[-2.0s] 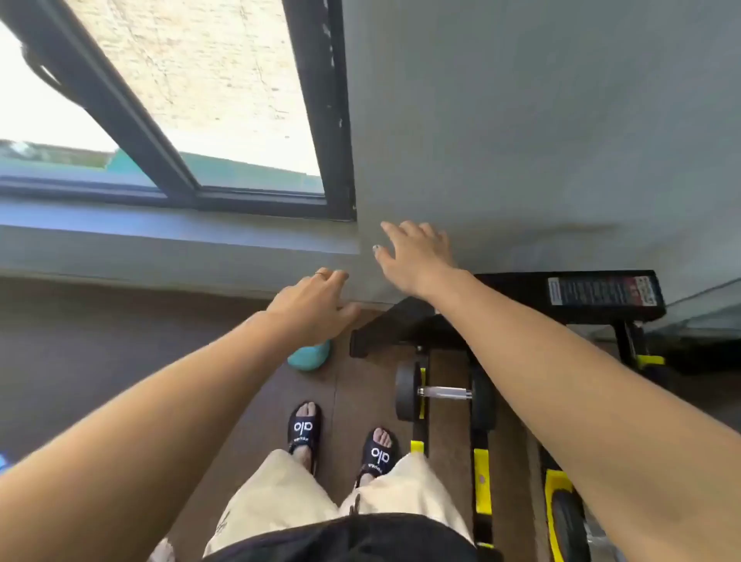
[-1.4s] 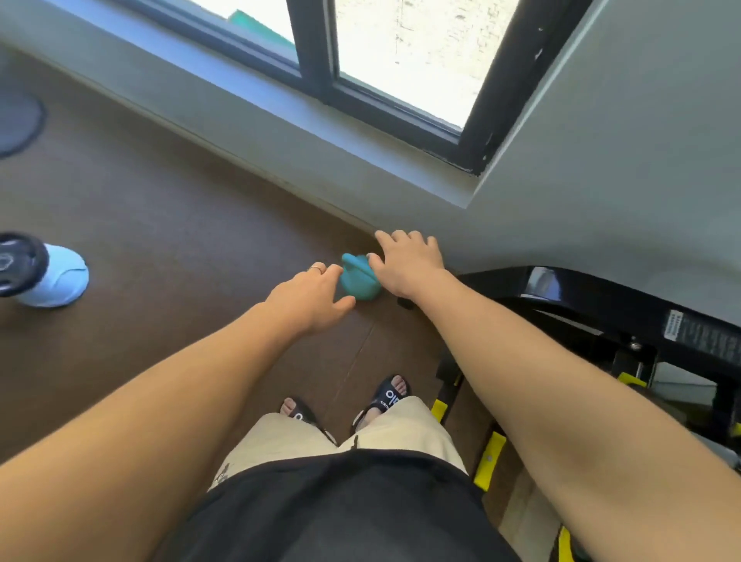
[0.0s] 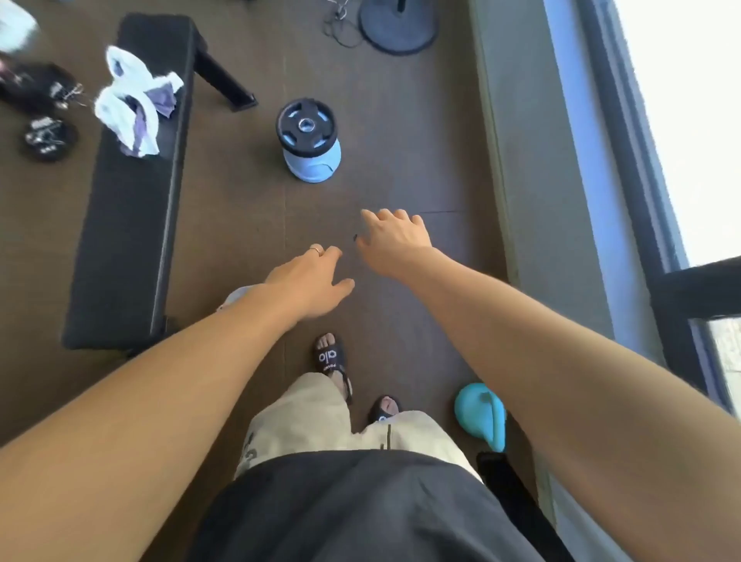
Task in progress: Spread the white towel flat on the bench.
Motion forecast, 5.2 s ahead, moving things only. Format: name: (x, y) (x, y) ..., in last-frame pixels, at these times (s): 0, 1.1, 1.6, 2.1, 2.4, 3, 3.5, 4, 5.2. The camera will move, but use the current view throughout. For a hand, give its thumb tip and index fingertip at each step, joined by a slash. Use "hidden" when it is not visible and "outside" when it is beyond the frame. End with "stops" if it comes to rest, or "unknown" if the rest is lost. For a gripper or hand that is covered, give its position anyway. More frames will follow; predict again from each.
left hand: (352, 276)/(337, 250) (317, 24)/(300, 27) outside outside outside (123, 37)/(116, 56) (141, 84)/(137, 100) (140, 131)/(128, 141) (147, 129)/(133, 136)
right hand: (359, 233)/(368, 219) outside outside outside outside (102, 25)/(103, 31) (117, 78)/(113, 83) (117, 130)/(118, 135) (121, 111)/(104, 114)

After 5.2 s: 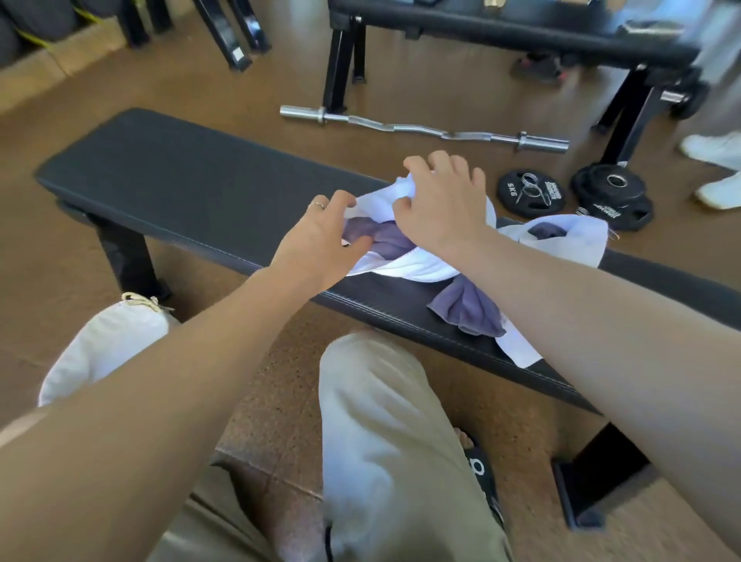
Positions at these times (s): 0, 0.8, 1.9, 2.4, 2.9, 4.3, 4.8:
white towel: (405, 238) (423, 208) (417, 171) (400, 108) (380, 219) (331, 111) (275, 102)
purple towel: (380, 238) (380, 238) (380, 238) (389, 242) (400, 267) (396, 258) (405, 259)
left hand: (364, 237)/(353, 208) (410, 214)/(386, 140) (382, 119)/(392, 130) (344, 31)/(374, 45) (380, 201)/(370, 189) outside/(266, 25) (192, 54)/(209, 49)
right hand: (412, 197)/(413, 173) (411, 129)/(410, 148) (395, 185)/(432, 152) (436, 206)/(471, 182) (442, 202)/(447, 178) (427, 229)/(439, 168) (353, 246)/(373, 183)

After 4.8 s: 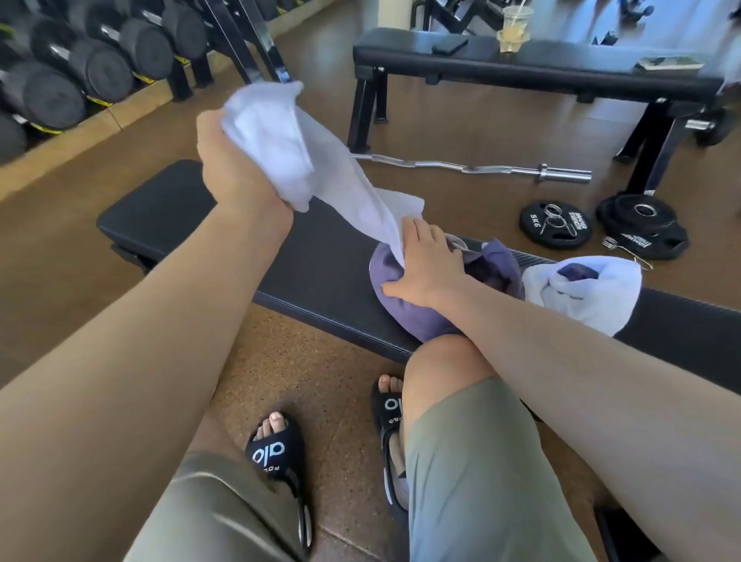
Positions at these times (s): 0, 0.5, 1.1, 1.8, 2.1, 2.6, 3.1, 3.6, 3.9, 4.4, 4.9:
white towel: (315, 162) (305, 211) (316, 243) (309, 268) (284, 245) (295, 195) (332, 154) (325, 250) (315, 255) (326, 274) (313, 273)
purple towel: (434, 299) (499, 321) (523, 342) stops
left hand: (244, 125)/(258, 120) (241, 142)/(247, 148) (306, 191)/(313, 204) (268, 225)/(258, 233) (226, 184)/(211, 195) (206, 123)/(203, 109) (217, 153)/(199, 140) (191, 290)/(202, 280) (217, 264)/(206, 244) (247, 239)/(236, 220) (238, 225)/(230, 204)
right hand: (382, 286)/(401, 226) (460, 289)/(500, 234) (318, 240)/(326, 225) (283, 200)/(304, 205) (299, 174)/(324, 182) (369, 119)/(372, 139) (350, 178)/(360, 187) (327, 321)/(337, 312) (306, 276)/(331, 285) (261, 237)/(263, 219) (236, 166)/(246, 166)

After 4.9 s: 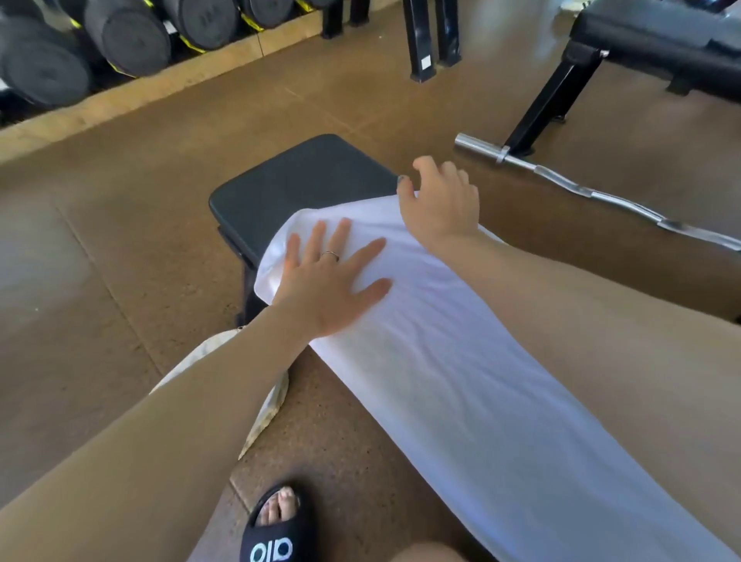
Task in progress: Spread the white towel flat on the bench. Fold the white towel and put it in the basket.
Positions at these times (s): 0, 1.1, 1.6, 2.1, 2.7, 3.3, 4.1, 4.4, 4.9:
white towel: (469, 382) (454, 357) (430, 338) (429, 331) (434, 346) (483, 349) (536, 429) (547, 443) (499, 388)
left hand: (386, 275)/(381, 233) (302, 233)/(295, 205) (270, 211)/(270, 214) (338, 228)/(335, 187) (326, 230)/(306, 203) (505, 427)/(479, 356) outside outside outside
right hand: (407, 180)/(418, 178) (428, 188)/(422, 177) (363, 201)/(365, 186) (358, 189)/(359, 165) (360, 184)/(362, 155) (581, 422)/(577, 373) outside outside (659, 426)/(667, 382)

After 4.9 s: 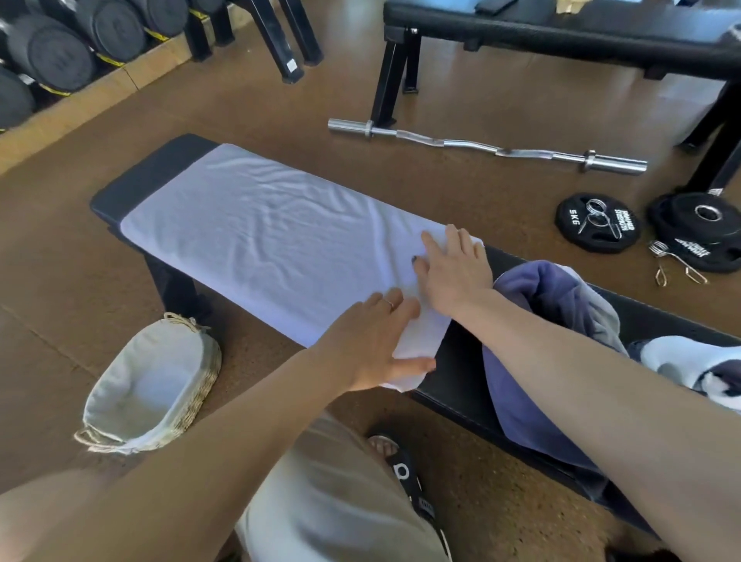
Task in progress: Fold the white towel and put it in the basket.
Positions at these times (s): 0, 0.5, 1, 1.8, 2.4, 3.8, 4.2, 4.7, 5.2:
white towel: (303, 255) (304, 251) (307, 254) (306, 257) (309, 254) (311, 260) (320, 265) (317, 259) (311, 250)
left hand: (430, 360)/(413, 316) (432, 353)/(416, 278) (419, 401)/(417, 303) (395, 394)/(405, 339) (422, 413)/(417, 361) (282, 165)/(277, 147) (310, 203)/(311, 181) (345, 253)/(342, 222) (450, 398)/(422, 325)
right hand: (419, 255)/(427, 231) (419, 242)/(430, 211) (408, 253)/(409, 227) (426, 242)/(462, 222) (473, 238)/(475, 221) (321, 226)/(333, 204) (423, 219)/(428, 231) (448, 240)/(461, 228) (472, 236)/(477, 219)

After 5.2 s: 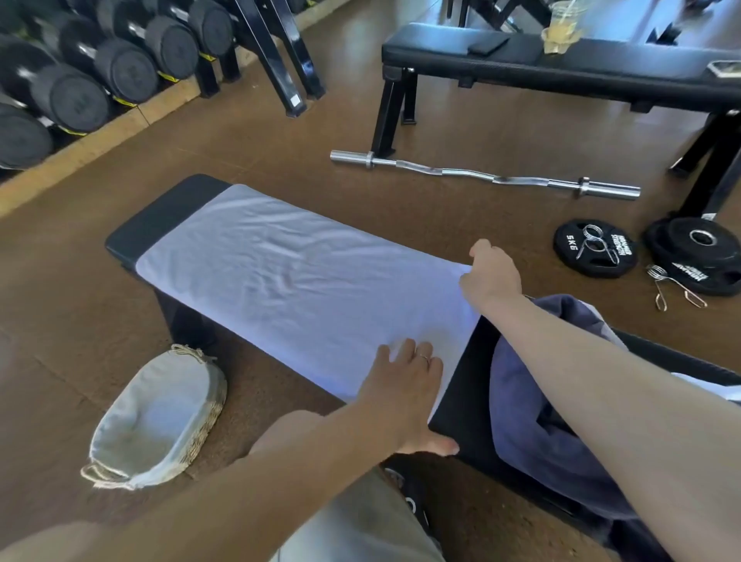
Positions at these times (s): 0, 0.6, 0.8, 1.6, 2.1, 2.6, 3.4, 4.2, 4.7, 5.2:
white towel: (318, 290) (312, 295) (311, 297) (291, 282) (280, 259) (250, 258) (247, 264) (234, 256) (307, 294) (311, 299)
left hand: (456, 437)/(426, 362) (442, 426)/(418, 393) (394, 442)/(406, 402) (310, 332)/(313, 334) (180, 255)/(192, 268) (131, 255)/(142, 256) (128, 252)/(136, 255) (203, 314)/(203, 305) (285, 375)/(289, 360) (209, 301)/(204, 309)
right hand: (473, 273)/(477, 256) (464, 243)/(457, 227) (462, 247)/(457, 233) (435, 234)/(425, 220) (356, 153)/(354, 147) (267, 165)/(269, 168) (249, 178)/(260, 183) (323, 213)/(325, 207) (402, 241)/(396, 239) (331, 216)/(330, 201)

